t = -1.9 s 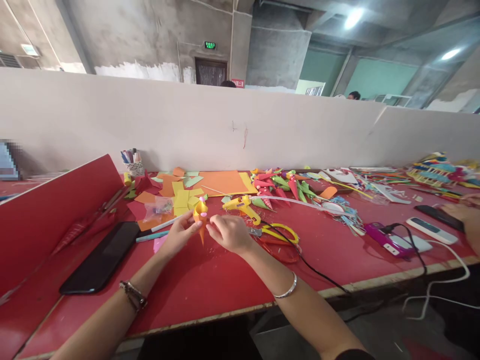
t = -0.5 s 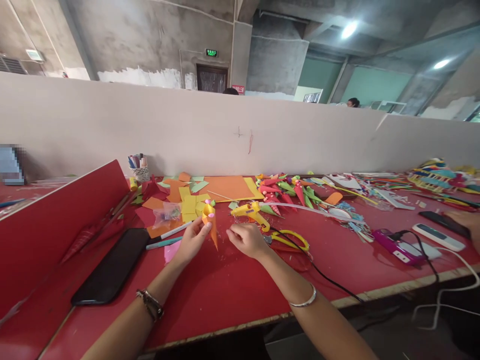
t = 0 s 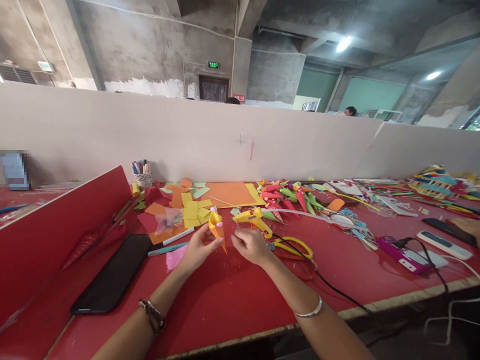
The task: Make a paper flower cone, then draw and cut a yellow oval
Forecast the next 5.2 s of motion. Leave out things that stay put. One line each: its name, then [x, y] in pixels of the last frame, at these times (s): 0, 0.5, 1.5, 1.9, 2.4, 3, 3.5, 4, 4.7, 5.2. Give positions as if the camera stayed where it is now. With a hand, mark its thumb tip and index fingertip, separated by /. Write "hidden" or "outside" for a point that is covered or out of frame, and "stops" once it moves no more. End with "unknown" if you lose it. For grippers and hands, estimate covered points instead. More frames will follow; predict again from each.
orange and yellow paper flower cone: [217, 228] [216, 228] [223, 230] [224, 225] [221, 233] [221, 237] [221, 229] stops
plastic bag of pink pom-poms: [175, 258] [175, 258] [175, 258] [179, 257] [183, 255] [187, 253] [203, 240] [217, 246] [224, 245] [205, 243]
left hand: [223, 238]/[222, 229] [223, 237]/[221, 229] [227, 243]/[227, 236] [210, 259]/[213, 226] [195, 269]/[204, 250] [193, 258]/[192, 248] [208, 248]/[214, 228] [219, 255]/[227, 233] [220, 250]/[232, 232] [208, 248]/[213, 229]
right hand: [233, 236]/[240, 247] [233, 235]/[241, 245] [223, 248]/[224, 250] [225, 241]/[228, 245] [227, 250]/[234, 252] [230, 248]/[239, 251] [224, 244]/[214, 240] [217, 251]/[214, 252] [219, 245]/[218, 252] [237, 225]/[232, 231]

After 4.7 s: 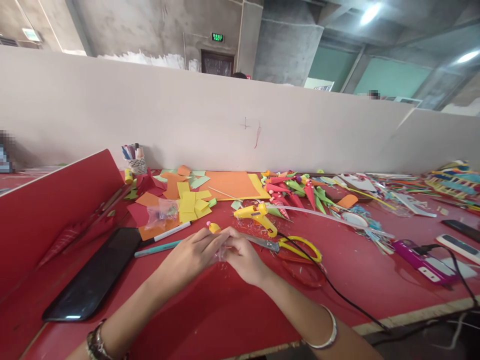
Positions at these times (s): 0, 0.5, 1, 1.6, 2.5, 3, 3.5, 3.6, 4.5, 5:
orange and yellow paper flower cone: [216, 230] [216, 230] [216, 230] [216, 230] [220, 227] [214, 222] [205, 218] [206, 217] [202, 222] [203, 227]
plastic bag of pink pom-poms: [221, 253] [200, 246] [169, 254] stops
small pink pom-pom: hidden [238, 226] [238, 228] [234, 227] [238, 237] [225, 235] [226, 230] [227, 232] [229, 238] [228, 232]
left hand: [218, 253]/[232, 233] [204, 249]/[210, 226] [200, 248]/[200, 221] [222, 233]/[209, 214] [221, 231]/[214, 205] [215, 221]/[212, 213] [210, 220]/[215, 219] [212, 222]/[214, 220] [217, 229]/[216, 231] [221, 231]/[217, 233]
right hand: [216, 248]/[215, 256] [238, 226]/[232, 232] [236, 225]/[236, 238] [234, 227]/[226, 227] [237, 238]/[243, 250] [226, 236]/[228, 252] [227, 233]/[219, 227] [227, 235]/[221, 226] [228, 233]/[221, 233] [229, 235]/[223, 225]

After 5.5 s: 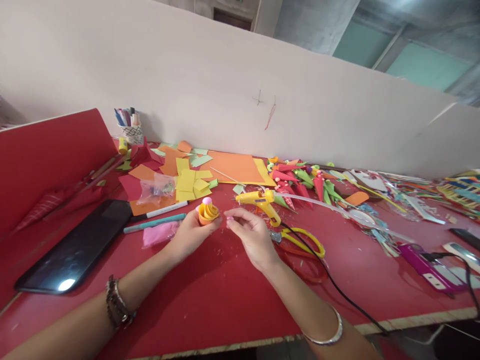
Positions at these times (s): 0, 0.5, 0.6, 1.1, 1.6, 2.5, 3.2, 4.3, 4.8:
orange and yellow paper flower cone: [208, 213] [212, 216] [212, 216] [215, 219] [214, 220] [214, 220] [214, 230] [264, 223] outside
small pink pom-pom: [229, 218] [230, 215] [228, 216] [228, 217] [226, 220] [225, 220] [226, 228] [277, 223] hidden
left hand: [220, 220]/[217, 221] [222, 226]/[219, 229] [222, 227]/[218, 229] [223, 231]/[216, 233] [222, 231]/[218, 232] [220, 227]/[219, 226] [222, 228]/[220, 228] [231, 240]/[232, 237] [229, 240]/[228, 246]
right hand: [228, 221]/[225, 214] [230, 218]/[229, 210] [229, 219]/[226, 213] [230, 221]/[228, 216] [228, 222]/[223, 220] [228, 223]/[221, 213] [216, 238]/[211, 217] [245, 238]/[242, 232] outside

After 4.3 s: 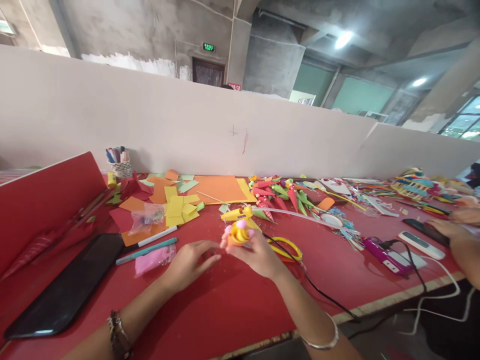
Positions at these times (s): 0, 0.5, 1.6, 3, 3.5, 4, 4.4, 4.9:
orange and yellow paper flower cone: [240, 234] [442, 194] [314, 174] hidden hidden hidden hidden hidden
yellow hot glue gun with long glue stick: [239, 215] [239, 215] [239, 215] [250, 206] [249, 217] stops
left hand: [219, 255]/[220, 253] [218, 256]/[218, 263] [219, 263]/[216, 274] [218, 259]/[215, 270] [217, 252]/[215, 264] [171, 264]/[178, 232] [171, 261]/[177, 231] [183, 260]/[187, 235]
right hand: [227, 248]/[225, 245] [443, 194]/[416, 187] [312, 177]/[317, 184] [257, 219]/[257, 211] [254, 228]/[250, 217] [257, 231]/[250, 219] [256, 234]/[251, 215] [257, 231]/[255, 215]

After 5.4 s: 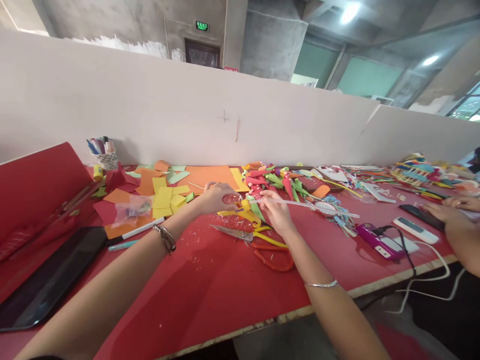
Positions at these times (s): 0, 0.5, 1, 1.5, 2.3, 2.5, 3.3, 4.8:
plastic bag of pink pom-poms: [141, 248] [141, 248] [141, 248] [141, 248] [141, 248] [140, 258] [140, 249] [158, 261]
left hand: [239, 208]/[241, 199] [246, 204]/[247, 202] [246, 204]/[246, 204] [247, 205]/[245, 203] [158, 265]/[168, 240] [153, 270]/[159, 250] [167, 257]/[163, 245] [125, 195]/[125, 195]
right hand: [264, 198]/[261, 195] [267, 196]/[264, 194] [264, 197]/[263, 201] [264, 197]/[263, 198] [253, 209]/[252, 204] [256, 213]/[253, 205] [202, 266]/[190, 247] [177, 270]/[172, 260]

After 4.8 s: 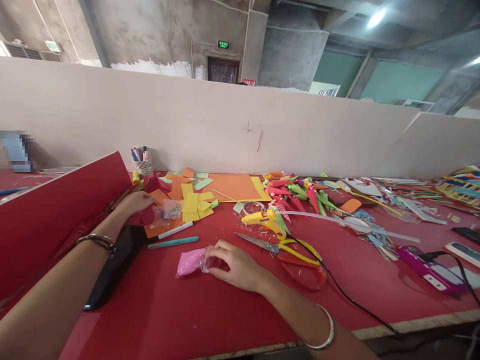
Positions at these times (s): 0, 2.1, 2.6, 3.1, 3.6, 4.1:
plastic bag of pink pom-poms: [194, 261] [155, 260] stops
yellow hot glue gun with long glue stick: [264, 219] [340, 232] stops
right hand: [209, 272]/[204, 261] [345, 243]/[341, 231] [343, 247]/[339, 241] [339, 279]/[328, 268] [287, 268]/[281, 251] [273, 244]/[268, 237]

